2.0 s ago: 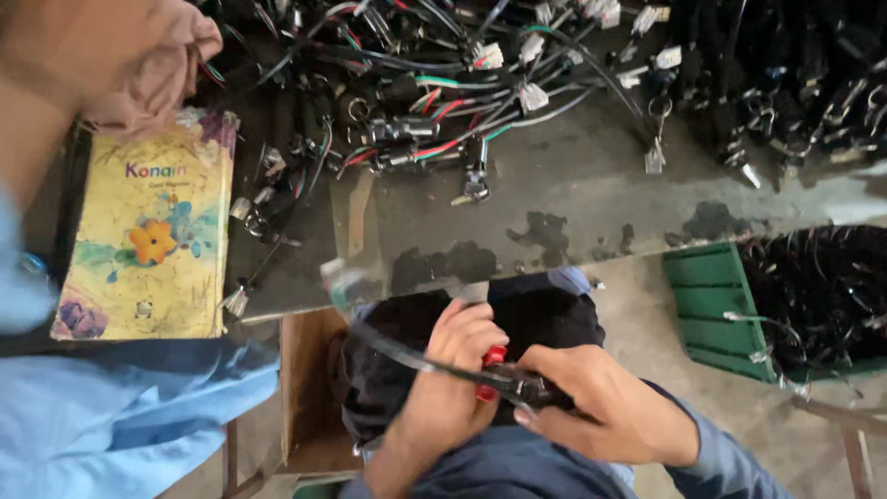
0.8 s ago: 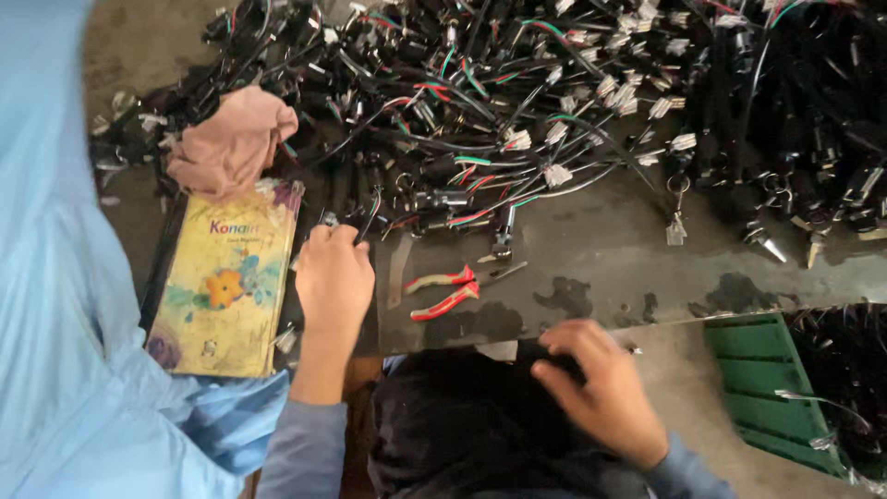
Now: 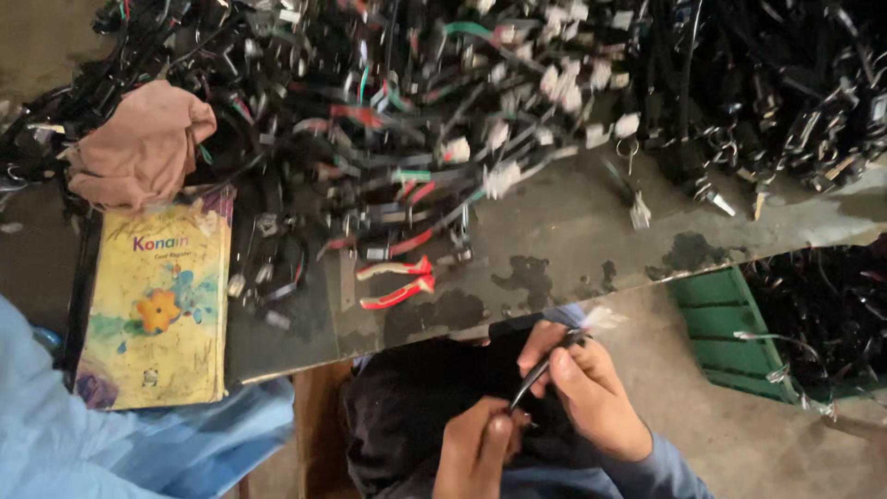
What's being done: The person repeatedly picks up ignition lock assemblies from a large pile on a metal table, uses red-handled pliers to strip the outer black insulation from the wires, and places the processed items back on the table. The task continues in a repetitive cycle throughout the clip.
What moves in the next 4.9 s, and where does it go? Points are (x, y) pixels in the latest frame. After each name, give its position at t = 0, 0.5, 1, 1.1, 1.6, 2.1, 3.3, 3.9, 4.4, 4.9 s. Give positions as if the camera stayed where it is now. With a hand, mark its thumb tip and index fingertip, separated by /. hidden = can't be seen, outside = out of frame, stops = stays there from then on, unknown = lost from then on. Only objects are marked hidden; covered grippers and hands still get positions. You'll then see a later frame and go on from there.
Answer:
red-handled pliers: (410, 281) (410, 281) (410, 281) (410, 281) (446, 326) (485, 373) (512, 368) (495, 220) (489, 165) (465, 253)
ignition lock with black cable: (536, 373) (524, 371) (373, 373) (373, 374) (356, 387) (360, 251) (376, 215) (379, 203) (364, 171) (289, 404)
tangled bunch of wired ignition locks: (416, 132) (416, 132) (416, 132) (416, 132) (416, 132) (410, 205) (410, 171) (410, 154) (392, 111) (362, 151)
left hand: (505, 411)/(518, 414) (504, 414)/(498, 399) (405, 408)/(413, 402) (396, 413)/(409, 406) (395, 414)/(395, 405) (422, 305)/(323, 235) (408, 243)/(367, 165) (391, 249)/(371, 170) (395, 198)/(340, 121) (352, 383)/(329, 333)
right hand: (566, 359)/(533, 371) (546, 342)/(525, 351) (561, 315)/(544, 311) (557, 336)/(546, 344) (461, 394)/(463, 385) (490, 405)/(498, 380) (504, 346)/(515, 380) (483, 246)/(498, 217) (466, 198)/(487, 159) (437, 318)/(446, 286)

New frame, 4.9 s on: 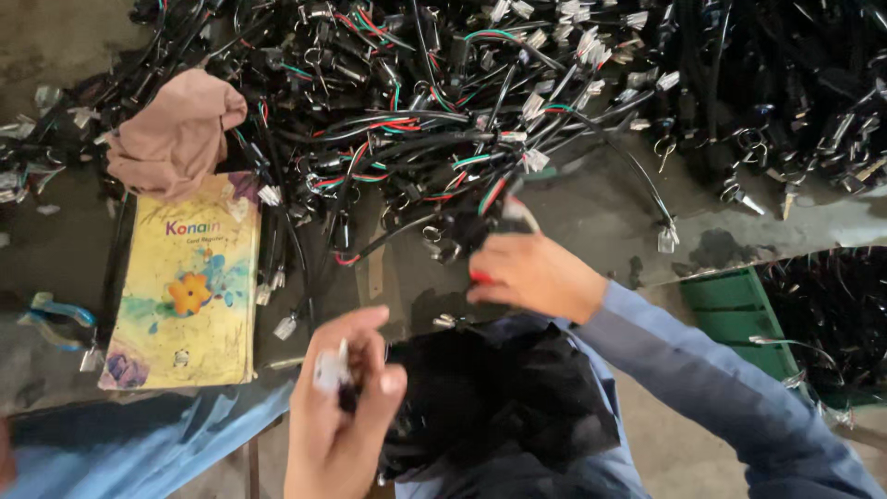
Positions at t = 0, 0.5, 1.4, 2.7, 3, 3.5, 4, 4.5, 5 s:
red-handled pliers: (502, 249) (542, 221) (542, 229) stops
ignition lock with black cable: (344, 383) (358, 414) (394, 452) (383, 381) (403, 339) (418, 340) (419, 376) (445, 363) (598, 276)
left hand: (402, 365)/(380, 318) (398, 399)/(403, 363) (432, 444)/(449, 424) (414, 389)/(444, 402) (475, 379)/(457, 350) (493, 392)/(478, 364) (514, 401)/(514, 384) (538, 428)/(538, 413) (498, 240)/(485, 216)
right hand: (475, 311)/(484, 280) (504, 298)/(514, 272) (492, 383)/(475, 323) (494, 431)/(496, 406) (510, 413)/(506, 385) (506, 412)/(503, 379) (512, 412)/(519, 391) (537, 429)/(529, 422) (583, 371)/(579, 347)

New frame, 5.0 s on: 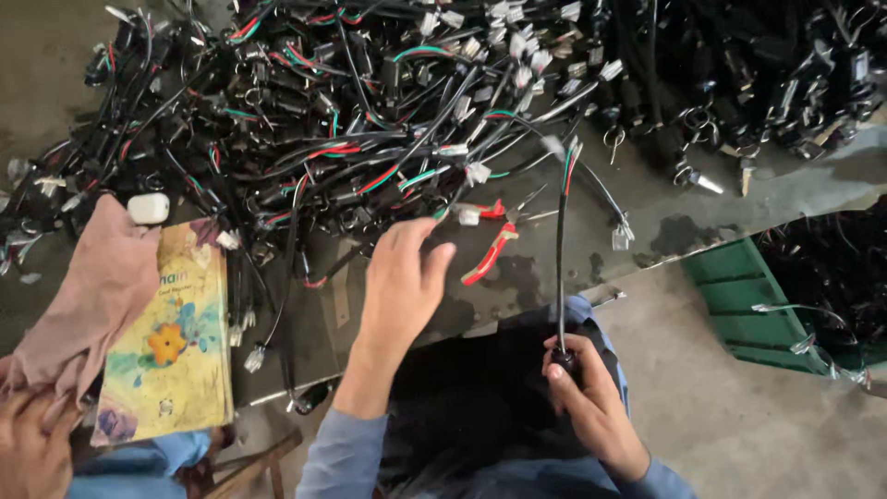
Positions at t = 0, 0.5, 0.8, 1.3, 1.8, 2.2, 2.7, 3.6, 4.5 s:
red-handled pliers: (498, 226) (502, 221) (532, 257) (472, 427) (491, 391) (484, 400) (491, 389) (455, 366) (442, 285)
ignition lock with black cable: (560, 270) (551, 269) (548, 255) (450, 318) (464, 315) (446, 312) (446, 311) hidden hidden
ignition lock with black cable: (349, 258) (349, 258) (349, 258) (349, 258) (349, 258) (349, 258) (349, 258) (349, 258) (511, 370)
left hand: (448, 246)/(432, 223) (505, 249)/(488, 204) (542, 269)/(525, 224) (502, 436)/(489, 419) (504, 407)/(495, 386) (491, 408)/(477, 391) (498, 396)/(487, 383) (464, 372)/(448, 360) (476, 395)/(487, 404)
right hand: (551, 369)/(548, 344) (548, 380)/(545, 353) (552, 375)/(550, 343) (528, 407)/(515, 370) (518, 384)/(506, 347) (502, 382)/(496, 356) (507, 379)/(511, 348) (647, 250)/(672, 225) (571, 336)/(542, 328)

